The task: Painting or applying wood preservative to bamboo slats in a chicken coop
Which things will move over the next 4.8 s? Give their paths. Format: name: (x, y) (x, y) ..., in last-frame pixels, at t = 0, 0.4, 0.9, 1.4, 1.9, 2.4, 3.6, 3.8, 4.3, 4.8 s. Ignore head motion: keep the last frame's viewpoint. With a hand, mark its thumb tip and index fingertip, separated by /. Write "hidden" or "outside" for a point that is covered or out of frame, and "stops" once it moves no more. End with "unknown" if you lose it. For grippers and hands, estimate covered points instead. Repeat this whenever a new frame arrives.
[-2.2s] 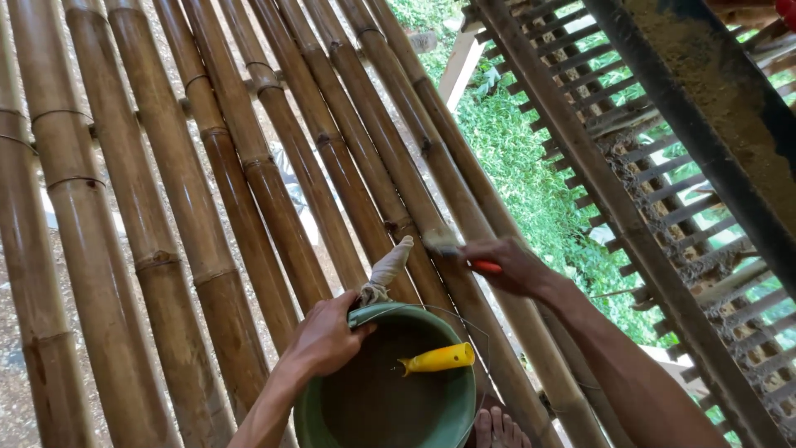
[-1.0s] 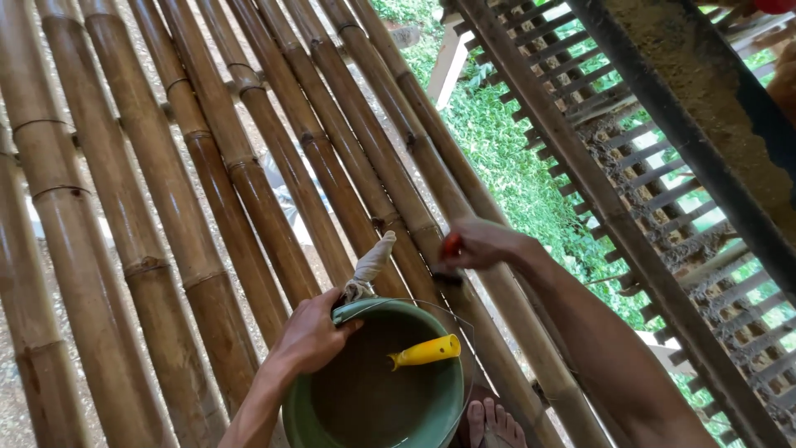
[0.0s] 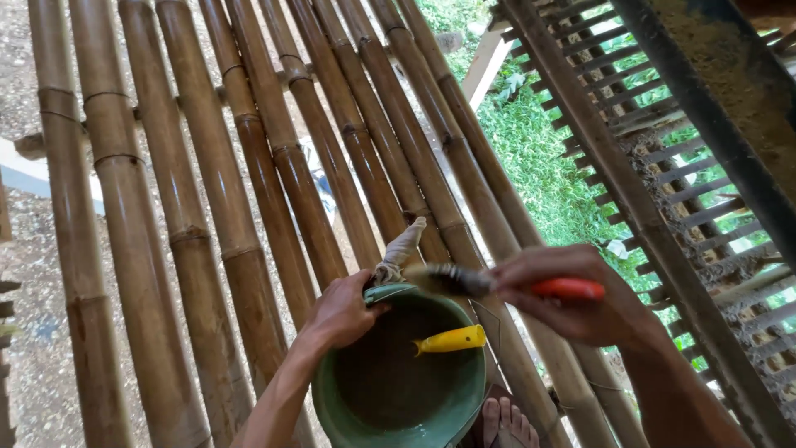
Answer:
green plastic bucket: (399, 368) (395, 375) (398, 375) (397, 373) (403, 357) (407, 340) (405, 338) (403, 340) (401, 325) (396, 331)
paintbrush with red-orange handle: (491, 284) (420, 344) (420, 344) (470, 325) (558, 259) (502, 226) (543, 276) (562, 310) (516, 193) (573, 301)
left hand: (393, 311)/(380, 294) (384, 308)/(381, 289) (384, 308)/(379, 282) (382, 307)/(381, 290) (405, 301)/(415, 283) (421, 293)/(421, 283) (437, 293)/(426, 282) (443, 301)/(430, 291) (448, 291)/(438, 279) (443, 296)/(434, 282)
right hand: (503, 299)/(493, 299) (429, 359)/(409, 351) (430, 360)/(412, 354) (482, 337)/(470, 319) (590, 266)/(585, 263) (491, 244)/(499, 251) (547, 283)/(538, 285) (564, 311)/(555, 323) (512, 200)/(509, 205) (568, 303)/(563, 316)

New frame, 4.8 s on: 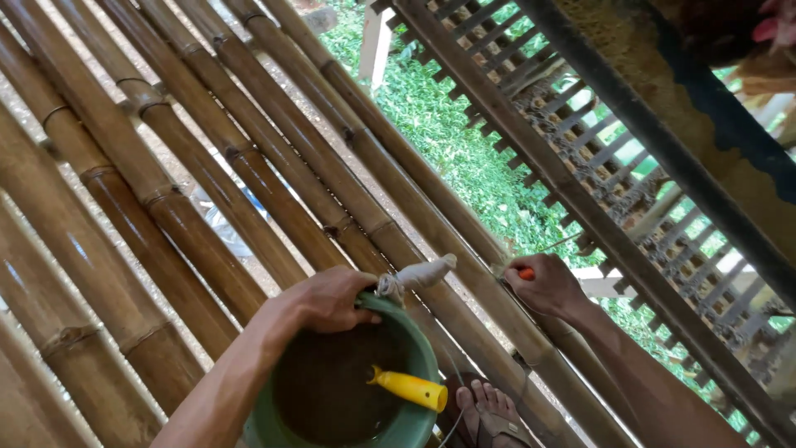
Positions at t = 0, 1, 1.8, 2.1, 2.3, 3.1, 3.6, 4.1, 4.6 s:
paintbrush with red-orange handle: (512, 271) (502, 249) (525, 284) (465, 210) (451, 186) (467, 236) (521, 289) (496, 273) (435, 278)
left hand: (382, 323)/(369, 308) (387, 324)/(374, 310) (422, 307)/(406, 303) (422, 305)/(403, 296) (417, 307)/(398, 294) (397, 275)/(391, 282) (403, 281)/(392, 279) (398, 281)/(393, 273) (395, 274)/(384, 258)
right hand: (508, 275)/(507, 288) (498, 251)/(492, 256) (518, 292)/(514, 297) (460, 218)/(457, 220) (447, 190)/(443, 196) (468, 239)/(461, 246) (503, 299)/(504, 314) (496, 281)/(484, 283) (429, 292)/(431, 296)

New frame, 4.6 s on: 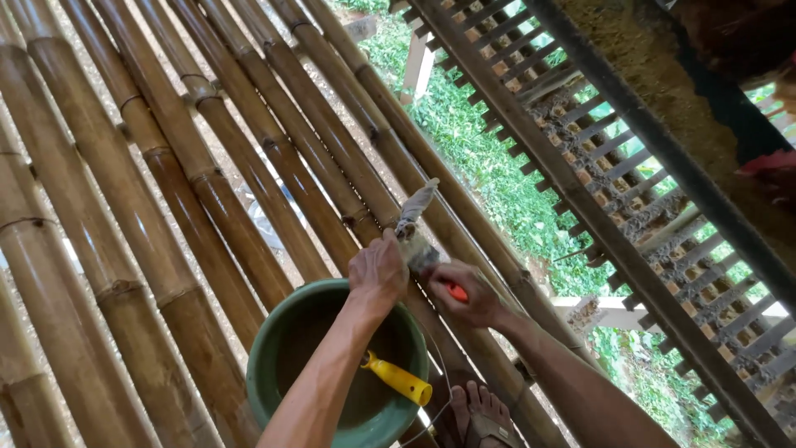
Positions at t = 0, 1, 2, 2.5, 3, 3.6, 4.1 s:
green plastic bucket: (338, 367) (337, 373) (309, 440) outside outside outside outside
paintbrush with red-orange handle: (435, 273) (430, 339) (382, 354) (271, 402) outside outside outside
left hand: (398, 264)/(390, 249) (280, 281)/(285, 292) (209, 415)/(221, 424) outside outside outside outside
right hand: (429, 285)/(430, 289) (417, 344)/(410, 306) (371, 370)/(344, 345) (264, 425)/(226, 423) outside outside outside

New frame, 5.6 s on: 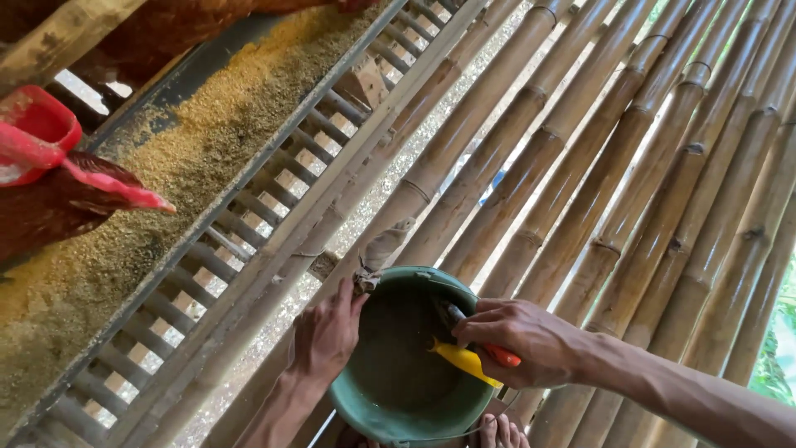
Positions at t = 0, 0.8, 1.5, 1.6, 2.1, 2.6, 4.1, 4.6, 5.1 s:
green plastic bucket: (414, 355) (415, 352) (417, 344) (418, 347) (438, 358) (430, 350) (433, 340) stops
paintbrush with red-orange handle: (475, 336) (538, 242) (494, 165) (486, 174) (443, 218) (412, 248) (414, 137) (364, 192) (365, 200)
left hand: (362, 299)/(356, 286) (364, 295)/(357, 296) (372, 286)/(358, 289) (371, 290)/(361, 297) (381, 322)/(367, 329) (368, 314)/(359, 324) (368, 325)/(357, 329) stops
right hand: (479, 360)/(459, 353) (564, 255)/(540, 246) (492, 166)/(488, 175) (485, 176)/(489, 191) (442, 223)/(434, 220) (418, 257)/(412, 259) (416, 154)/(404, 149) (367, 195)/(360, 196) (389, 211)/(367, 226)

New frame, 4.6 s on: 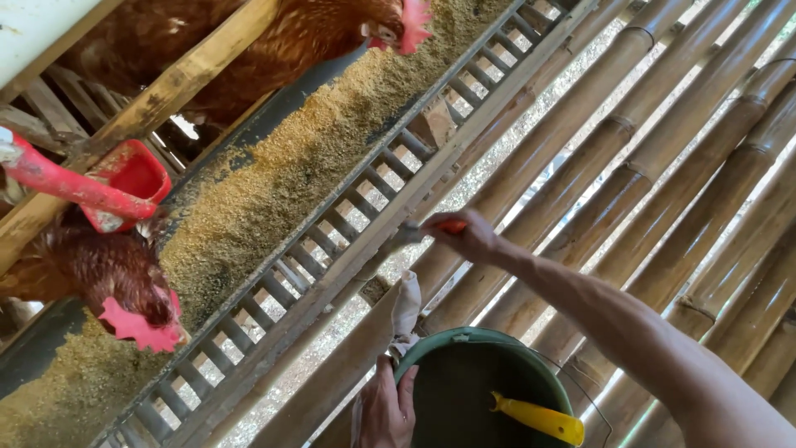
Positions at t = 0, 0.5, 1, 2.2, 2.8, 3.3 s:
green plastic bucket: (480, 397) (482, 401) (481, 401) (478, 422) stops
paintbrush with red-orange handle: (425, 230) (425, 236) (486, 175) (518, 391) (558, 395) (571, 408)
left hand: (412, 368)/(399, 365) (415, 372)/(399, 369) (414, 372)/(399, 371) (433, 345)/(420, 341) (433, 348)/(421, 348) (436, 348)/(428, 340)
right hand: (429, 234)/(421, 233) (449, 250)/(424, 262) (483, 182)/(475, 177) (509, 403)/(515, 408) (551, 404)/(551, 406) (562, 415)/(565, 424)

